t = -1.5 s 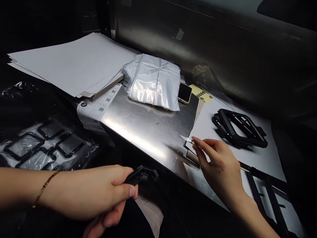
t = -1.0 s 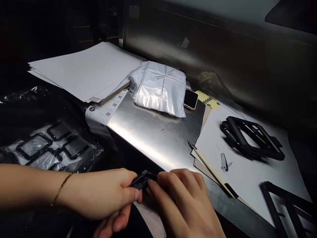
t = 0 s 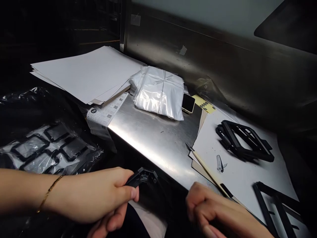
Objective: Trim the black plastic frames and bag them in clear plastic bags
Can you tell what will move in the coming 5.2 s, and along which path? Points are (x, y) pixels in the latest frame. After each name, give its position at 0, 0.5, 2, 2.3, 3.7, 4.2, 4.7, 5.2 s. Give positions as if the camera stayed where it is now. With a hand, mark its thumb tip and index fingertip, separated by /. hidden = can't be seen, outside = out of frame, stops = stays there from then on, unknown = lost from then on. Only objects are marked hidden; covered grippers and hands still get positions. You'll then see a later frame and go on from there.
black plastic frame: (144, 178) (147, 184) (152, 185) (150, 182) (133, 186) (119, 174) (108, 165) (129, 206)
clear plastic bag: hidden hidden hidden hidden hidden (157, 91) (169, 133) (147, 164)
left hand: (131, 187)/(134, 200) (139, 189)/(128, 224) (149, 192)/(134, 225) (144, 193)/(130, 225) unknown
right hand: (168, 199)/(164, 185) (179, 197)/(171, 192) (180, 201)/(170, 195) (171, 191)/(161, 193) (155, 202)/(153, 197) (160, 104)/(160, 102) (158, 135)/(155, 145) (112, 217)/(120, 217)

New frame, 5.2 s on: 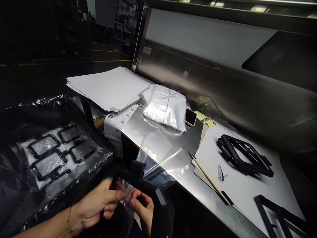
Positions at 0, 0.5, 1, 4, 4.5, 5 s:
black plastic frame: (141, 195) (127, 203) (142, 202) (53, 118) (61, 129) (66, 138)
clear plastic bag: (156, 162) (165, 182) (153, 174) (53, 118) (61, 129) (66, 138)
left hand: (130, 187)/(124, 189) (109, 176)/(109, 181) (127, 181)/(125, 186) (85, 156)/(87, 158) unknown
right hand: (128, 201)/(132, 205) (151, 192)/(149, 197) (149, 207)/(146, 207) (69, 196)/(78, 179) (70, 188)/(77, 176) (79, 129)/(84, 121)

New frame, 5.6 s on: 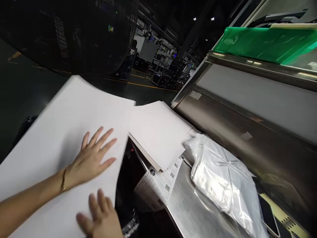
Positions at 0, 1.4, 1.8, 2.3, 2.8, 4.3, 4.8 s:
large white sheet: (67, 162) (73, 174) (81, 186) stops
bunch of white sheets: (158, 132) (158, 132) (154, 127) (156, 125) (156, 127) (158, 127) (158, 124)
left hand: (112, 156)/(116, 141) (91, 162)/(90, 156) (139, 145)/(141, 138) (151, 135)/(148, 138) (154, 152)/(156, 145) (154, 153)/(157, 145) (158, 151)/(161, 148)
right hand: (88, 222)/(79, 210) (140, 200)/(138, 182) (163, 163)/(162, 160) (184, 152)/(183, 148) (167, 159)/(166, 158) (167, 163)/(165, 159) (172, 149)/(170, 149)

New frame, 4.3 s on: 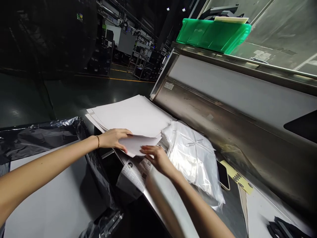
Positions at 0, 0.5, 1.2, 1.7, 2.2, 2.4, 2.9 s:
bunch of white sheets: (131, 122) (130, 119) (131, 118) (130, 118) stops
left hand: (129, 147)/(132, 140) (131, 145)/(135, 141) (132, 130)/(130, 131) stops
right hand: (141, 154)/(141, 150) (145, 141)/(144, 141) (145, 143)/(148, 134) (140, 145)/(140, 144) (133, 156)/(134, 146) (134, 157)/(134, 151) (136, 145)/(136, 146)

